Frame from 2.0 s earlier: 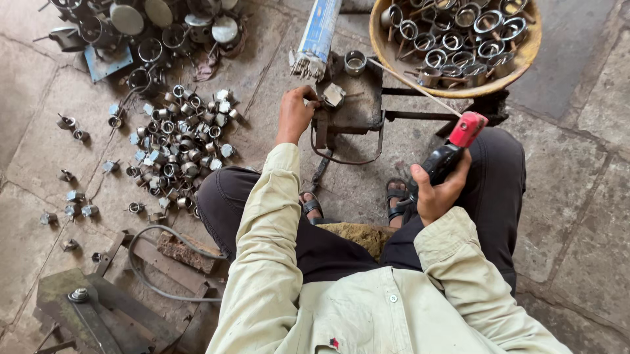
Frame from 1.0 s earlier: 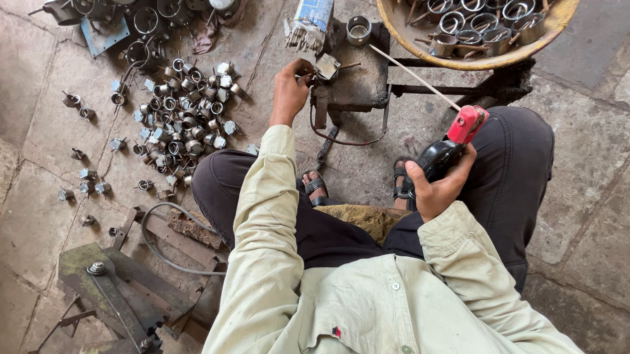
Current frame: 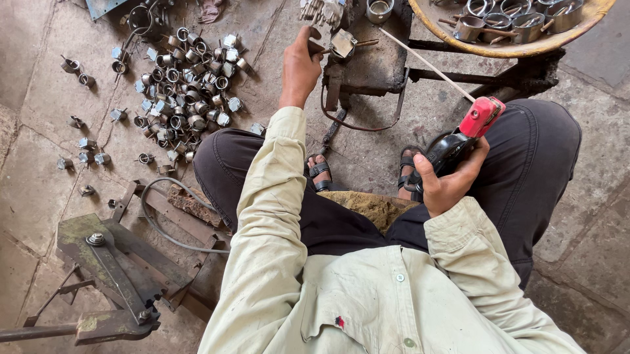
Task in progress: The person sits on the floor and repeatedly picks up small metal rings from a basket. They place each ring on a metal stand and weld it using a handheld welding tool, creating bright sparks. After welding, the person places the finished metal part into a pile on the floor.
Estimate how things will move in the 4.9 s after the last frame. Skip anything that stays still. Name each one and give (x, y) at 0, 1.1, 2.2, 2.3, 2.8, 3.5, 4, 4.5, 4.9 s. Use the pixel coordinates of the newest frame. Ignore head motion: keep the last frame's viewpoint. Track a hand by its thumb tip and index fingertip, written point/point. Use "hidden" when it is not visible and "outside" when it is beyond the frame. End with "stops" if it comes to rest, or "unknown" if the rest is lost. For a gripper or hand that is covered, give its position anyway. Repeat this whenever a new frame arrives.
red and black welding electrode holder with rod: (465, 137) (436, 149) (455, 133) (463, 131) (452, 134) (439, 138) (432, 138) (443, 131) (430, 136)
left hand: (316, 53)/(318, 34) (313, 54)/(318, 49) (311, 57)/(316, 52) (311, 56)/(315, 53) (310, 54)/(315, 53) (313, 52)/(317, 50) stops
right hand: (419, 158)/(465, 130) (400, 169)/(448, 132) (418, 155)/(446, 131) (437, 151)/(454, 123) (410, 155)/(451, 124) (399, 158)/(450, 121) (396, 159)/(442, 117) (403, 155)/(444, 119) (395, 159)/(444, 117)

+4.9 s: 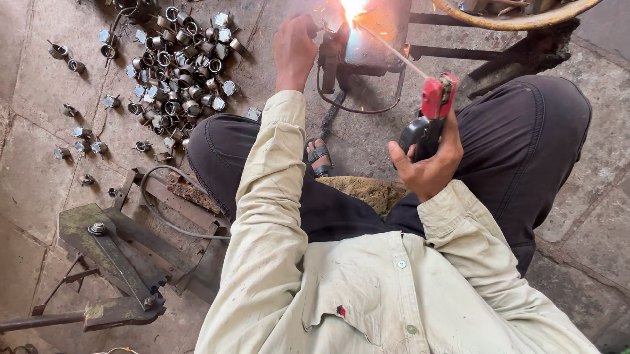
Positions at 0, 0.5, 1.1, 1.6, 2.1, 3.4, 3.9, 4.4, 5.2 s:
red and black welding electrode holder with rod: (430, 119) (441, 114) (452, 118) (482, 111) (471, 118) (601, 137) (593, 140) (515, 155) (442, 134)
capped metal ring with pins: (332, 19) (332, 19) (334, 19) (341, 16) (304, 18) hidden hidden hidden hidden
capped metal ring with pins: (474, 4) (474, 4) (474, 4) (474, 4) (474, 4) (440, 8) (382, 1) (324, 41) (334, 40)
left hand: (309, 31)/(313, 29) (312, 33)/(311, 30) (305, 33)/(309, 29) (305, 9)/(306, 12) (277, 27)/(275, 18) (421, 9)/outside (381, 15)/(382, 6) (308, 47)/(308, 48) (301, 55)/(317, 37)
right hand: (394, 144)/(445, 98) (398, 141)/(440, 100) (406, 141)/(456, 104) (428, 133)/(494, 102) (424, 136)/(477, 108) (552, 143)/(610, 119) (542, 148)/(603, 123) (460, 160)/(533, 135) (398, 157)/(447, 120)

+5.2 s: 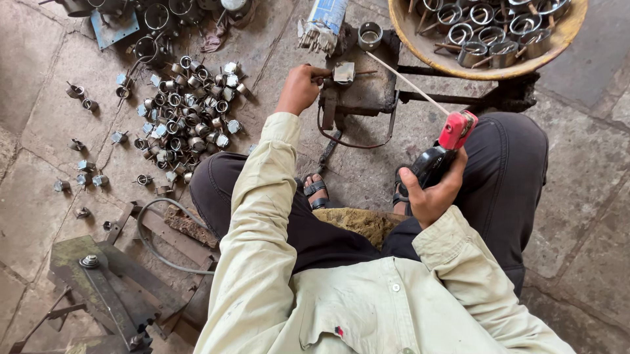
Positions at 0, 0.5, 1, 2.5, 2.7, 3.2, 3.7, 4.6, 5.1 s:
red and black welding electrode holder with rod: (444, 150) (441, 148) (426, 152) (414, 155) (428, 148) (433, 146) (438, 147) (432, 145) (467, 152)
capped metal ring with pins: (344, 73) (345, 69) (342, 70) (339, 66) (340, 66) (340, 66) (343, 68) (345, 68) (330, 71)
left hand: (313, 84)/(328, 70) (314, 74)/(313, 65) (310, 74)/(319, 73) (313, 72)/(320, 71) (313, 73)/(319, 74) (313, 72)/(321, 72) (313, 74)/(320, 74) (316, 69)/(320, 68) (308, 78)/(308, 72)
right hand: (404, 171)/(448, 138) (402, 168)/(444, 135) (393, 173)/(435, 137) (385, 176)/(425, 137) (392, 169)/(433, 134) (396, 167)/(432, 137) (400, 167)/(440, 135) (395, 168)/(430, 139) (421, 165)/(472, 143)

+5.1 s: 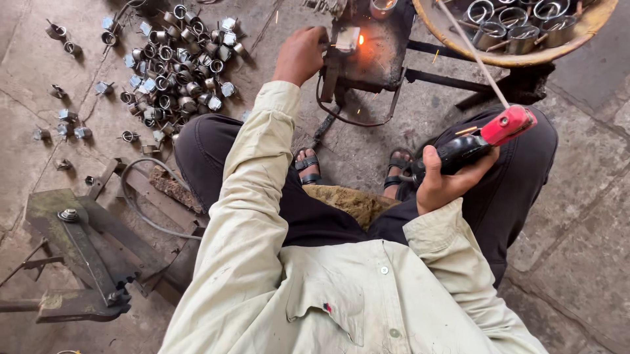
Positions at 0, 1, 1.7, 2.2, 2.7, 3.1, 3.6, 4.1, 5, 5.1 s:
red and black welding electrode holder with rod: (479, 144) (480, 160) (504, 171) (507, 168) (506, 164) (468, 153) (448, 149) (444, 146) (440, 129) (438, 130)
capped metal ring with pins: (489, 36) (489, 36) (489, 36) (512, 49) (477, 23) (366, 55) (359, 42) (363, 37) (363, 33) (363, 31)
left hand: (321, 45)/(321, 38) outside (457, 50)/(476, 11) (465, 51)/(489, 42) (427, 31)/(430, 19) (342, 50)/(346, 49) (330, 55)/(336, 47) (332, 42)/(340, 38) (328, 38)/(330, 33) (329, 39)/(329, 34)
right hand: (430, 152)/(486, 135) (436, 166)/(487, 151) (451, 162)/(515, 161) (455, 162)/(510, 157) (457, 162)/(507, 156) (418, 162)/(478, 142) (404, 162)/(454, 136) (400, 161)/(451, 133) (401, 146)/(457, 126) (401, 146)/(455, 126)

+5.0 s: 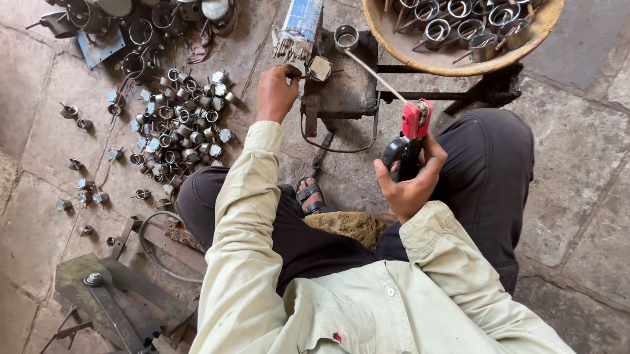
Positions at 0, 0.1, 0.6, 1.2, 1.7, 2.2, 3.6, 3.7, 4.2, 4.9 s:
red and black welding electrode holder with rod: (409, 141) (407, 142) (403, 143) (404, 142) (401, 141) (399, 141) (408, 137) (408, 137) (407, 137) (428, 136)
right hand: (377, 163)/(425, 135) (377, 163)/(422, 135) (375, 165)/(416, 134) (375, 165)/(416, 135) (373, 164)/(412, 131) (371, 165)/(411, 131) (378, 159)/(421, 130) (378, 159)/(420, 130) (378, 159)/(419, 129) (393, 154)/(439, 136)

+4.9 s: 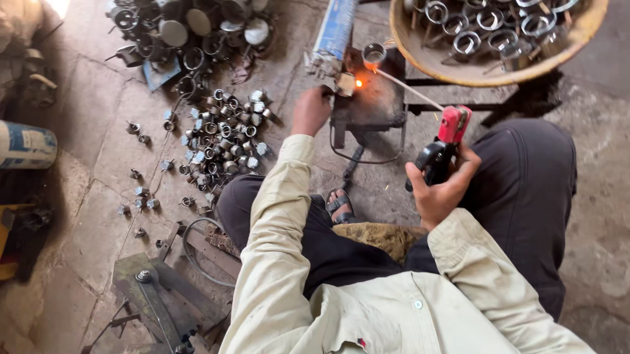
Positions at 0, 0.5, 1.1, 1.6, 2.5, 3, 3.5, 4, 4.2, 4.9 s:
red and black welding electrode holder with rod: (444, 147) (445, 149) (491, 149) (538, 144) (524, 144) (447, 164) (441, 162) (439, 160) (436, 161) (431, 161)
capped metal ring with pins: (345, 85) (335, 106) hidden hidden hidden hidden hidden hidden hidden hidden
capped metal ring with pins: hidden (408, 11) (408, 11) (408, 11) (376, 68) (357, 102) (358, 99) stops
left hand: (325, 97)/(329, 92) (323, 103)/(317, 105) (258, 94)/(242, 80) (414, 38)/(425, 32) (353, 69)/(354, 63) (335, 108)/(339, 104) (341, 111)/(343, 105) (329, 107)/(328, 101) (336, 109)/(335, 104) (337, 109)/(336, 104)
right hand: (410, 165)/(455, 146) (410, 169)/(453, 150) (443, 162)/(507, 147) (482, 156)/(551, 144) (473, 160)/(537, 144) (410, 185)/(459, 160) (409, 182)/(453, 158) (408, 183)/(451, 154) (406, 184)/(448, 156) (402, 184)/(442, 155)

